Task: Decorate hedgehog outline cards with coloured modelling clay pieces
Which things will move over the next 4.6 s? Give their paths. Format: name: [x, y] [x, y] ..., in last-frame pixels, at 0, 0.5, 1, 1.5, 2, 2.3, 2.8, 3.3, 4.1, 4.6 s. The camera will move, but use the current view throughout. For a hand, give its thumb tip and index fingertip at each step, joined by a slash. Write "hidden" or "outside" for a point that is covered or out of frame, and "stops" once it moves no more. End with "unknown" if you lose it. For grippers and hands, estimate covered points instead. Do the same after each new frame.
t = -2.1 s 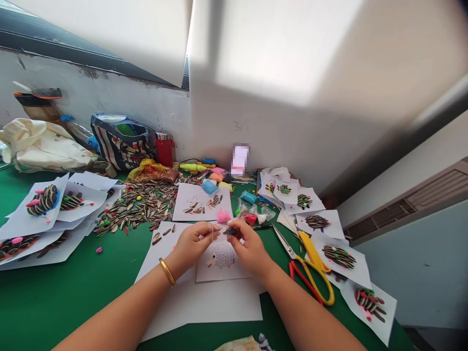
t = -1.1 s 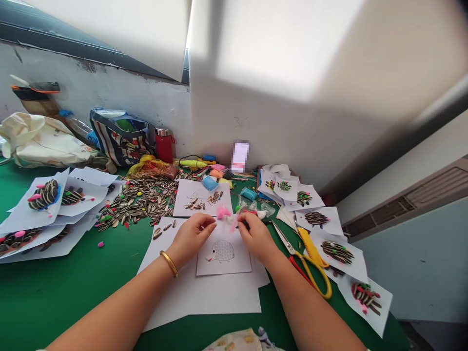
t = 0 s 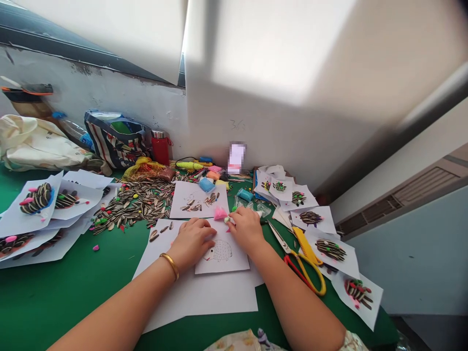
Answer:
green clay lump: [235, 209] [235, 209] [232, 206] [220, 225] [221, 234] stops
left hand: [213, 242]/[217, 236] [213, 242]/[216, 237] [212, 243]/[215, 237] [214, 229]/[216, 224] [217, 232]/[217, 232] [216, 231]/[216, 234] [217, 232]/[220, 233] [217, 233]/[218, 231] [218, 233]/[218, 235] [217, 233]/[222, 232]
right hand: [229, 223]/[229, 220] [231, 217]/[231, 214] [234, 206]/[234, 205] [222, 229]/[221, 221] [219, 240]/[219, 233] [220, 239]/[219, 234] [222, 237]/[222, 231] [222, 239]/[222, 228] [221, 240]/[219, 227] [223, 238]/[219, 225]

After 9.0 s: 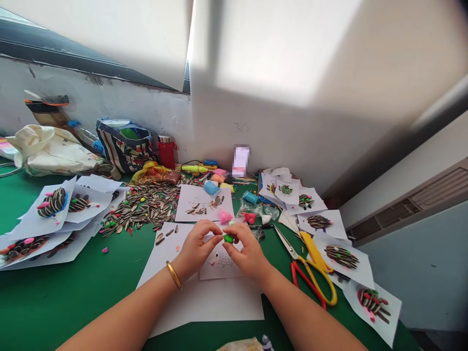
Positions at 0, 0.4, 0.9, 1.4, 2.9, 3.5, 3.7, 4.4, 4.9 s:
green clay lump: [228, 239] [228, 239] [230, 234] [234, 231] [225, 240] stops
left hand: [222, 235]/[221, 236] [221, 234]/[222, 236] [216, 228]/[216, 228] [218, 230]/[216, 230] stops
right hand: [226, 243]/[222, 234] [226, 243]/[224, 236] [230, 239]/[227, 226] [231, 235]/[230, 226] [224, 246]/[220, 233] stops

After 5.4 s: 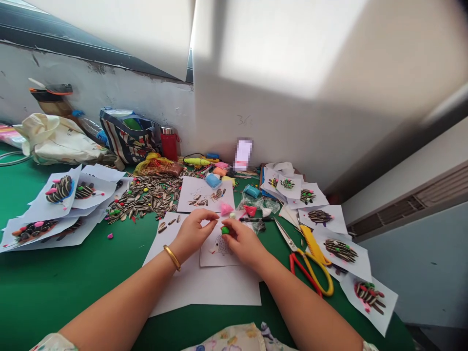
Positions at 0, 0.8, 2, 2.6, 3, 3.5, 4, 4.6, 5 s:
left hand: [216, 220]/[218, 218] [210, 247]/[213, 249] [199, 247]/[210, 244] [201, 249]/[209, 250] [199, 253]/[215, 250] [198, 250]/[213, 248] [199, 254]/[216, 252] [196, 252]/[215, 235] [197, 252]/[216, 237]

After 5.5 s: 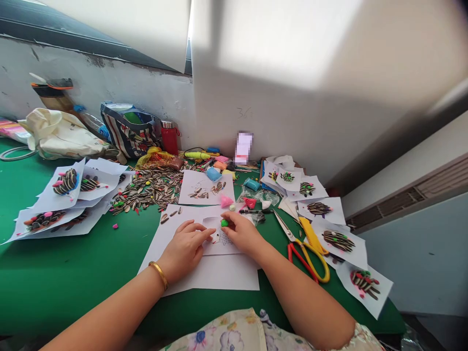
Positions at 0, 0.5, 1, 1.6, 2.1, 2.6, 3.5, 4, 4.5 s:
green clay lump: [224, 223] [224, 221] [224, 214] [222, 217] [224, 218] [221, 218] [227, 221] [223, 220] [225, 225]
left hand: [199, 243]/[217, 232] [216, 228]/[216, 219] [226, 216]/[224, 220] [220, 216]/[222, 219] [221, 220]/[224, 216] [223, 221]/[225, 219] [222, 222]/[228, 217] [220, 222]/[224, 219] [224, 227]/[228, 222]
right hand: [223, 228]/[220, 217] [224, 226]/[222, 220] [223, 222]/[222, 214] [224, 223]/[220, 213] [225, 221]/[221, 222] [224, 222]/[221, 220] [219, 225]/[219, 213] [220, 226]/[216, 221] [216, 228]/[228, 231]

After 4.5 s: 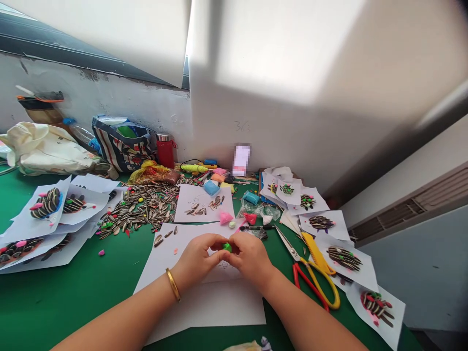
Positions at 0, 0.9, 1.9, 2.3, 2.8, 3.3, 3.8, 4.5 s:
green clay lump: [227, 248] [227, 243] [226, 240] [224, 242] [229, 245] [227, 243] [228, 227] [225, 232]
left hand: [226, 250]/[230, 244] [226, 244]/[224, 245] [225, 244]/[229, 241] [225, 244]/[227, 243] [228, 247]/[229, 240] [223, 238]/[225, 230] [214, 240]/[214, 233] [212, 238]/[212, 235]
right hand: [218, 252]/[231, 253] [225, 249]/[221, 242] [230, 244]/[225, 242] [218, 256]/[220, 239] [223, 252]/[221, 245] [228, 244]/[227, 240] [236, 237]/[227, 231] [229, 253]/[218, 251]

